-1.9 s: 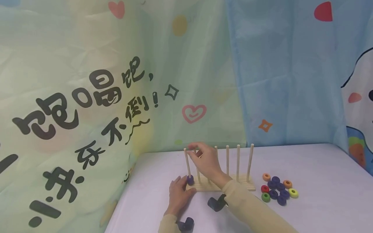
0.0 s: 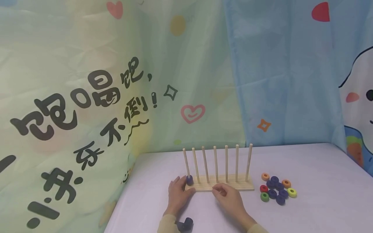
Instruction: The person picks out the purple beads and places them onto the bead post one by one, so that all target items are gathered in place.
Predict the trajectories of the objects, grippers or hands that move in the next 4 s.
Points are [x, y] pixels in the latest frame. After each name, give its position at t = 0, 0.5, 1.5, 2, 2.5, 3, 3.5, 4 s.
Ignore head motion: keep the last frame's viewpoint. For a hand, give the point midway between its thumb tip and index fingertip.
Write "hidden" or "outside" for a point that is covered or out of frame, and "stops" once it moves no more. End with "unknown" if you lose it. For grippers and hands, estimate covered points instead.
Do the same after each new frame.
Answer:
right hand: [216, 187] [221, 194] [237, 199] [245, 198] [258, 193] [278, 191] [290, 191] [286, 193]

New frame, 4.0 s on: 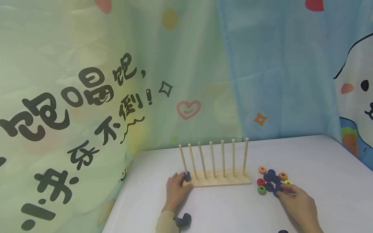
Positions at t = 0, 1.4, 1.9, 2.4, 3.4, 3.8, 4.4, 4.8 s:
purple bead: [277, 193] [275, 194] [274, 191] [271, 189] [259, 189] [254, 190] [245, 191] [238, 193]
right hand: [282, 187] [277, 191] [276, 188] [272, 187] [260, 186] [255, 187] [247, 188] [240, 189]

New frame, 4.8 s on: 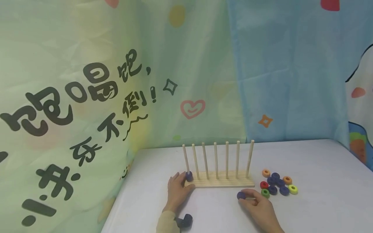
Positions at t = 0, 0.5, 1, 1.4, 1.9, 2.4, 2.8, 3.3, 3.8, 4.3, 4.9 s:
purple bead: [241, 195] [237, 195] [227, 189] [226, 185] [222, 179] [219, 176] [217, 170] [214, 166] [211, 162] [211, 154] [207, 151]
right hand: [243, 192] [239, 192] [230, 186] [228, 182] [224, 177] [221, 174] [219, 169] [216, 164] [213, 161] [213, 154] [210, 150]

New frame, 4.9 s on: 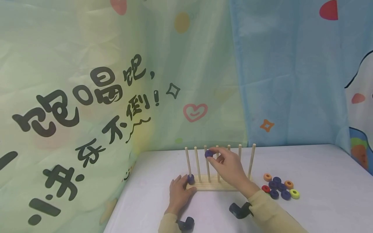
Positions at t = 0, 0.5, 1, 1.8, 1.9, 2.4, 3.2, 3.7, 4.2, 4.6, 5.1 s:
purple bead: [209, 154] [207, 152] [201, 150] [192, 147] [191, 147] [189, 147] [186, 148] [190, 174] stops
right hand: [212, 153] [210, 151] [204, 149] [197, 146] [197, 146] [193, 146] [190, 147] [191, 148] [194, 147] [200, 157] [209, 168]

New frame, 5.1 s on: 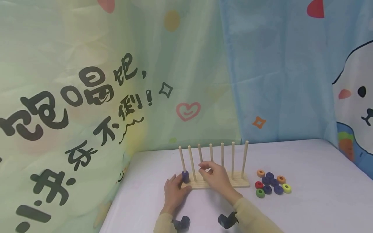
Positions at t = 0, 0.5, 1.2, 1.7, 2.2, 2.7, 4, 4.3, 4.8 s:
right hand: [204, 166] [214, 175] [223, 182] [229, 187] [235, 188] [241, 188] [270, 182] [272, 184] [270, 186]

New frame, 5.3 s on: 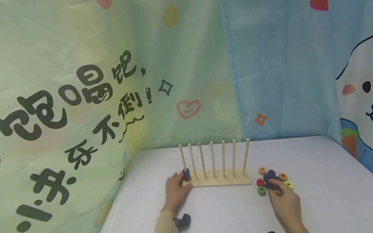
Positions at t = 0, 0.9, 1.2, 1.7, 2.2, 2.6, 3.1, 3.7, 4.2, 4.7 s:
purple bead: [269, 186] [267, 191] [269, 189] [268, 187] [258, 189] [251, 190] [249, 190] [248, 189] [245, 187] [239, 184]
right hand: [272, 183] [269, 188] [270, 187] [268, 184] [258, 186] [252, 188] [250, 187] [250, 185] [246, 184] [240, 181]

